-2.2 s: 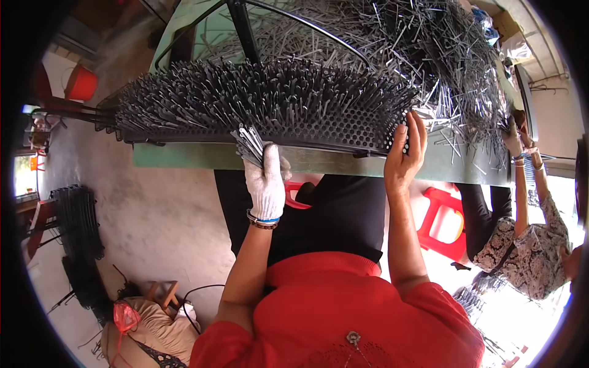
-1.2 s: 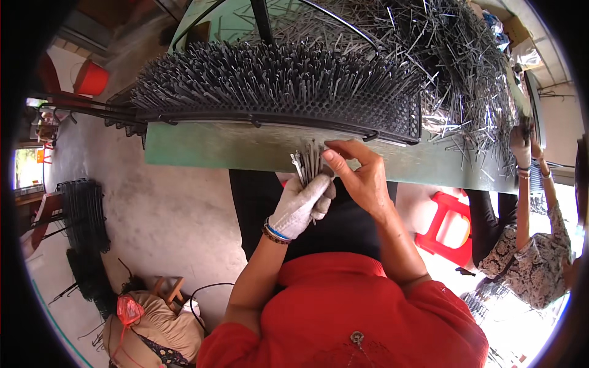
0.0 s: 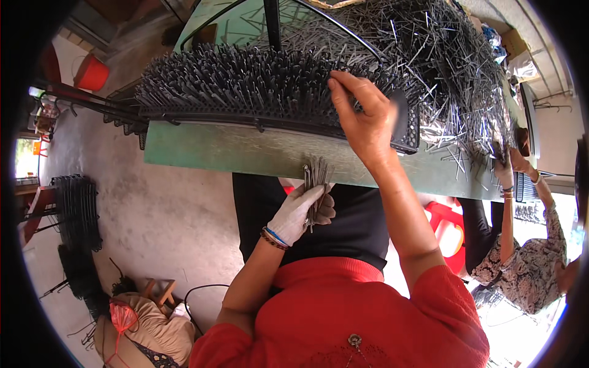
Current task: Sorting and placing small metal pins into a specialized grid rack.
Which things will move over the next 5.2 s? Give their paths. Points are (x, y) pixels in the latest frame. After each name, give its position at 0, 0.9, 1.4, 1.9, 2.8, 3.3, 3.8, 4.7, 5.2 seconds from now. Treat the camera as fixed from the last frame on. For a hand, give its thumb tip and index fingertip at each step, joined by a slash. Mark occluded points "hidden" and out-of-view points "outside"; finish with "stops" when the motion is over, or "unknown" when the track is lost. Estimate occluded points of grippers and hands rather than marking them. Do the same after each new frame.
thin metal pin: hidden hidden hidden (328, 167) (341, 104) hidden hidden hidden hidden
thin metal pin: hidden hidden hidden hidden hidden hidden (330, 165) (342, 96) hidden
right hand: (335, 86)/(337, 72) (321, 101)/(322, 91) (330, 158)/(332, 156) (337, 148)/(338, 149) (348, 96)/(353, 92) (337, 122)/(340, 118) (337, 143)/(337, 146) (350, 87)/(353, 81) (338, 111)/(342, 98)

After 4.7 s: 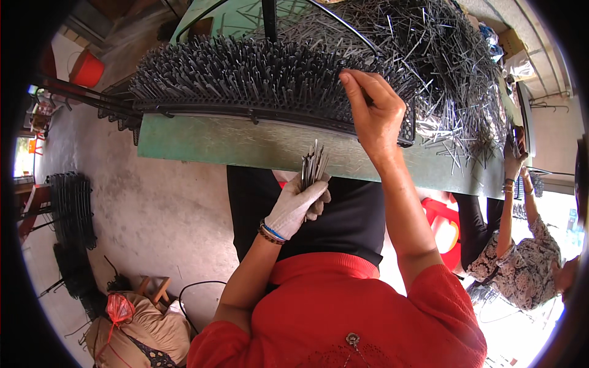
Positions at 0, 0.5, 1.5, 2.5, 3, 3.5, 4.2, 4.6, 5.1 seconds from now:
bundle of metal pins: (313, 168) (312, 167) (305, 170) (306, 170) (304, 167) (303, 167) (299, 167) (292, 167) (303, 170)
thin metal pin: hidden hidden hidden hidden hidden hidden (310, 161) (324, 146) (318, 91)
left hand: (322, 182)/(326, 183) (320, 179)/(324, 181) (313, 180)/(317, 182) (317, 177)/(316, 185) (313, 177)/(317, 182) (315, 177)/(316, 183) (312, 176)/(317, 177) (303, 173)/(309, 177) (309, 176)/(315, 184)
right hand: (346, 78)/(349, 72) (333, 102)/(338, 89) (328, 71)/(331, 68) (310, 66)/(315, 64) (304, 90)/(307, 82) (307, 94)/(309, 86) (316, 154)/(319, 152) (344, 124)/(343, 121) (326, 83)/(330, 75)

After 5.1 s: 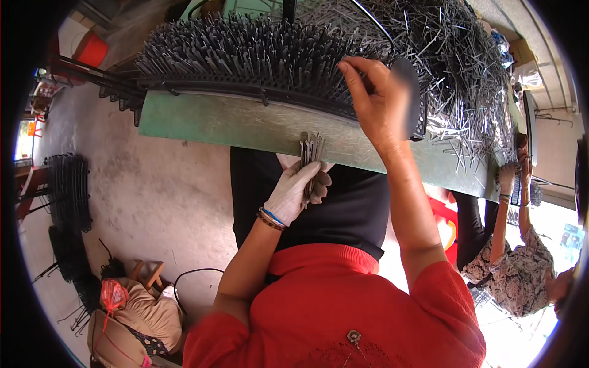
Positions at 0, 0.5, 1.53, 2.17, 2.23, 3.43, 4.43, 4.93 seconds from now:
bundle of metal pins: (311, 156) (313, 153) (325, 155) (327, 160) (328, 161) (325, 154) (328, 154) (331, 149)
thin metal pin: hidden hidden (390, 85) (379, 66) (379, 66) hidden hidden hidden
left hand: (317, 163)/(322, 171) (320, 164)/(326, 167) (330, 166)/(338, 169) (332, 169)/(337, 179) (332, 170)/(337, 180) (334, 167)/(336, 173) (338, 167)/(340, 172) (338, 165)/(345, 169)
right hand: (344, 67)/(348, 60) (341, 85)/(346, 76) (404, 83)/(405, 74) (386, 61)/(392, 52) (386, 61)/(391, 53) (364, 73)/(365, 65) (339, 88)/(338, 77) (360, 116)/(361, 108)

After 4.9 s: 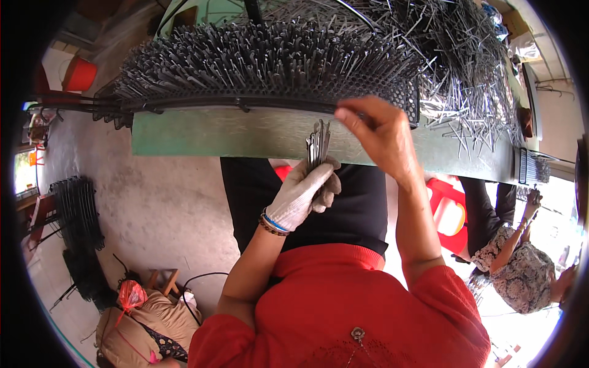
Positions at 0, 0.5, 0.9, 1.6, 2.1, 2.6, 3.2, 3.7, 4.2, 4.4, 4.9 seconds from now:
bundle of metal pins: (318, 149) (327, 148) (339, 140) (344, 135) (341, 135) (339, 135) (334, 133) (336, 138) (338, 141) (337, 140) (339, 130)
thin metal pin: hidden (343, 145) (382, 95) (375, 61) hidden hidden hidden hidden hidden hidden hidden
thin metal pin: hidden hidden hidden hidden hidden (370, 115) (361, 132) (395, 78) (371, 66) hidden hidden
thin metal pin: hidden hidden hidden hidden hidden hidden hidden (359, 127) (360, 130) (360, 130) (379, 113)
left hand: (327, 166)/(335, 168) (338, 165)/(342, 163) (351, 160)/(352, 158) (352, 152)/(352, 153) (350, 154)/(351, 154) (349, 153)/(349, 156) (333, 140)/(348, 158) (348, 155)/(350, 160) (348, 160)/(352, 163) (348, 160)/(351, 162) (350, 147)/(355, 144)
right hand: (341, 113)/(342, 103) (355, 126)/(349, 127) (409, 82)/(405, 72) (384, 61)/(390, 50) (368, 88)/(370, 82) (389, 80)/(384, 86) (382, 94)/(376, 96) (414, 55)/(406, 56) (378, 58)/(382, 51) (375, 64)/(379, 56) (395, 89)/(391, 87)

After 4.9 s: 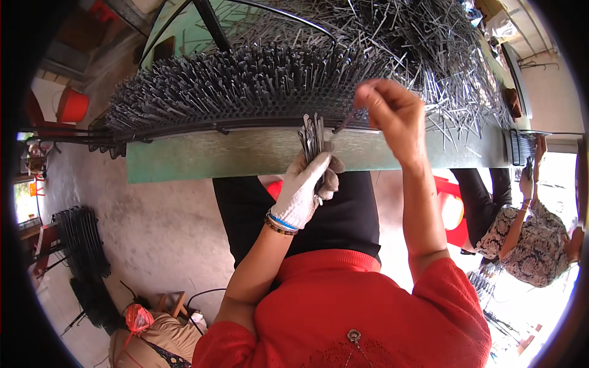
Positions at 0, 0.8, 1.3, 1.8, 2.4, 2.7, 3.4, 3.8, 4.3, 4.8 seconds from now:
bundle of metal pins: (313, 141) (320, 140) (321, 140) (328, 141) stops
thin metal pin: (347, 119) (359, 75) hidden hidden hidden hidden hidden hidden hidden hidden
thin metal pin: hidden hidden hidden (340, 131) (362, 77) (353, 78) hidden hidden hidden hidden
left hand: (325, 155)/(330, 152) (331, 154)/(333, 156) (336, 157)/(335, 155) (339, 158)/(342, 153) (334, 151)/(337, 153) (334, 150)/(339, 157) (335, 152)/(341, 157) (334, 150)/(336, 156) (335, 154)/(338, 160) (337, 155)/(339, 158)
right hand: (359, 93)/(356, 91) (373, 63)/(373, 55) (345, 76)/(348, 67) (347, 110)/(343, 110) (375, 60)/(377, 56) (362, 69)/(366, 63) (353, 80)/(357, 75) (352, 80)/(357, 75) (350, 83)/(354, 78) (354, 80)/(353, 68)

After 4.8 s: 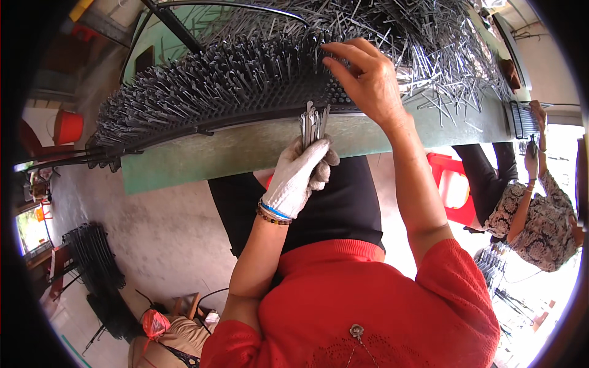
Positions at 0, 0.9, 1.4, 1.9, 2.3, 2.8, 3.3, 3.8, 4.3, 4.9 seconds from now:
bundle of metal pins: (313, 127) (317, 125) (314, 124) (313, 120) (314, 118) (317, 120) (319, 122) (324, 122) (333, 121) (333, 122)
thin metal pin: hidden hidden hidden (328, 114) (354, 78) (348, 49) hidden hidden hidden hidden
thin metal pin: hidden hidden hidden hidden hidden hidden hidden (342, 118) (380, 51) (355, 44)
left hand: (323, 143)/(327, 145) (327, 142)/(330, 143) (321, 140)/(326, 141) (326, 135)/(331, 133) (326, 133)/(330, 131) (327, 134)/(333, 134) (332, 139)/(338, 138) (337, 140)/(344, 138) (344, 134)/(347, 139) (348, 140)/(349, 145)
right hand: (332, 62)/(329, 50) (328, 63)/(320, 55) (330, 64)/(323, 54) (333, 106)/(331, 106) (372, 54)/(370, 52) (355, 46)/(359, 33) (347, 58)/(347, 46) (346, 95)/(343, 97) (388, 33)/(389, 30) (361, 36)/(365, 31)

